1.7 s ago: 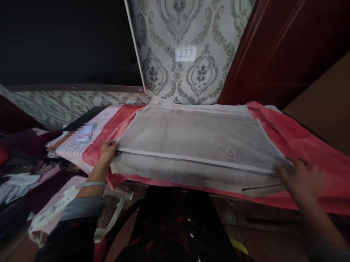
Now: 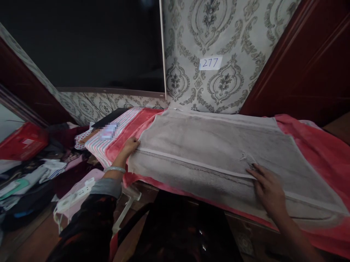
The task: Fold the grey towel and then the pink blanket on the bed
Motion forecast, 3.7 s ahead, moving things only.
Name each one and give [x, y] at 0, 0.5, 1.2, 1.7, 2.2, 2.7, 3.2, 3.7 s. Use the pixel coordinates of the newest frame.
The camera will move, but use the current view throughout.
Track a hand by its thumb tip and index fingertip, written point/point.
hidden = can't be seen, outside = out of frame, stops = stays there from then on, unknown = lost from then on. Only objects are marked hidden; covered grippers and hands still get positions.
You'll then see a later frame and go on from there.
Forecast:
grey towel: [216, 145] [214, 145] [201, 138] [201, 136] [201, 135] [203, 132] stops
left hand: [140, 143]/[137, 144] [139, 143]/[137, 144] [184, 153]/[186, 146] [184, 152]/[184, 144] stops
right hand: [255, 179]/[246, 170] [254, 180]/[244, 173] [306, 192]/[296, 174] [317, 197]/[302, 174] [345, 207]/[346, 202] [335, 204]/[335, 196] [346, 203]/[347, 211] [346, 201]/[338, 204]

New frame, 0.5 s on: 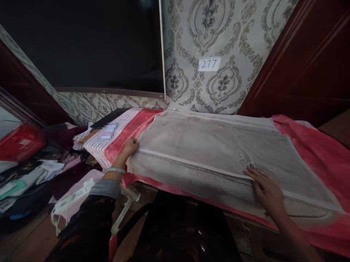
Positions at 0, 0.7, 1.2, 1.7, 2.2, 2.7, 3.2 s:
grey towel: [213, 145] [201, 138] [200, 136] [200, 135] [203, 132] stops
left hand: [139, 143]/[137, 143] [184, 153]/[186, 146] [184, 152]/[184, 144] stops
right hand: [253, 179]/[243, 173] [304, 191]/[293, 174] [314, 196]/[299, 173] [342, 206]/[342, 201] [331, 203]/[332, 195] [343, 202]/[343, 210] [343, 200]/[335, 202]

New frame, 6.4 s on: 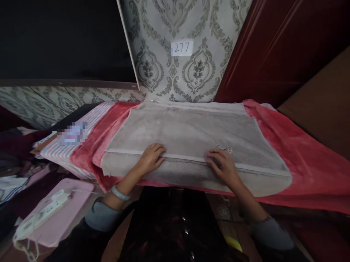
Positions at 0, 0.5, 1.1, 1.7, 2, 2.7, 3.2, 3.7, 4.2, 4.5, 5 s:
grey towel: [189, 135] [188, 135] [185, 134] [179, 133] [176, 131] [171, 135] [178, 140] [178, 134] [182, 126] [185, 123] [192, 120]
left hand: [165, 157]/[166, 151] [160, 154]/[164, 155] [159, 161]/[165, 153] [144, 151]/[142, 141] [139, 151]/[134, 139] [139, 153]/[135, 140] [137, 150]/[133, 140] [135, 143]/[131, 136] [217, 150]/[222, 145] [239, 157]/[247, 149] [237, 119]/[238, 120]
right hand: [209, 160]/[206, 157] [207, 161]/[201, 159] [174, 147]/[169, 138] [153, 121]/[149, 120] [137, 115]/[137, 115] [131, 125]/[126, 118] [145, 119]/[142, 114] [238, 128]/[237, 124] [278, 155]/[272, 149] [280, 156]/[277, 148] [262, 159]/[255, 156]

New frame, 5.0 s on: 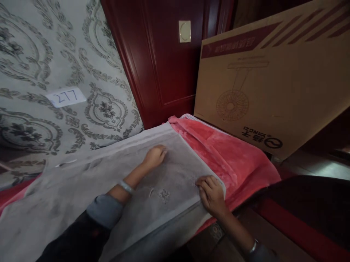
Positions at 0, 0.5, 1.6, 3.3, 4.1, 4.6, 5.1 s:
grey towel: [112, 186] [115, 178] [111, 186] [136, 198] [129, 196] [118, 204] [112, 211]
left hand: [165, 152]/[168, 150] [176, 135]/[174, 136] [181, 148]/[181, 140] [47, 205]/[42, 198] [76, 213]/[78, 198] outside/[38, 239] outside
right hand: [201, 187]/[195, 186] [199, 190]/[191, 177] [199, 189]/[189, 176] unknown

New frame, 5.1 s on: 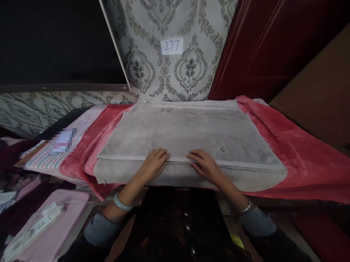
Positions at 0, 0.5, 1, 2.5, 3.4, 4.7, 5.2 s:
left hand: [166, 161]/[169, 157] [168, 161]/[169, 162] [163, 151]/[162, 139] [171, 129]/[171, 120] [173, 123]/[174, 116] [116, 130]/[115, 133] [118, 124]/[118, 121]
right hand: [192, 162]/[185, 156] [194, 161]/[189, 161] [177, 155]/[174, 144] [232, 136]/[233, 128] [193, 121]/[193, 115] [223, 146]/[223, 140] [222, 145]/[221, 139]

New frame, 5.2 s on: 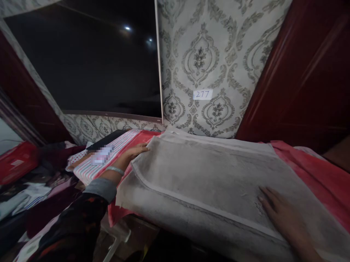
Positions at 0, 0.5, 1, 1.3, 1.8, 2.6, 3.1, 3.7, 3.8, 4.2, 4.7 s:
grey towel: [211, 180] [224, 182] [228, 181] [222, 178] [222, 179] [224, 178] [226, 180] [225, 179] [224, 179] [220, 179] [218, 181]
left hand: [150, 149]/[150, 146] [209, 172]/[214, 167] [176, 154]/[176, 152] [175, 159]/[176, 157] [180, 163]/[180, 159] [182, 168]/[184, 161] [185, 174]/[184, 161] [185, 176]/[184, 162] [184, 176]/[184, 162] [185, 153]/[188, 149] [196, 153]/[194, 145]
right hand: [260, 198]/[258, 189] [259, 194]/[256, 186] [242, 180]/[238, 172] [208, 165]/[209, 156] [218, 170]/[213, 161] [219, 175]/[221, 164] [223, 182]/[224, 170] [204, 168]/[205, 155] [202, 169]/[205, 158] [205, 159]/[206, 151] [205, 153]/[210, 147]

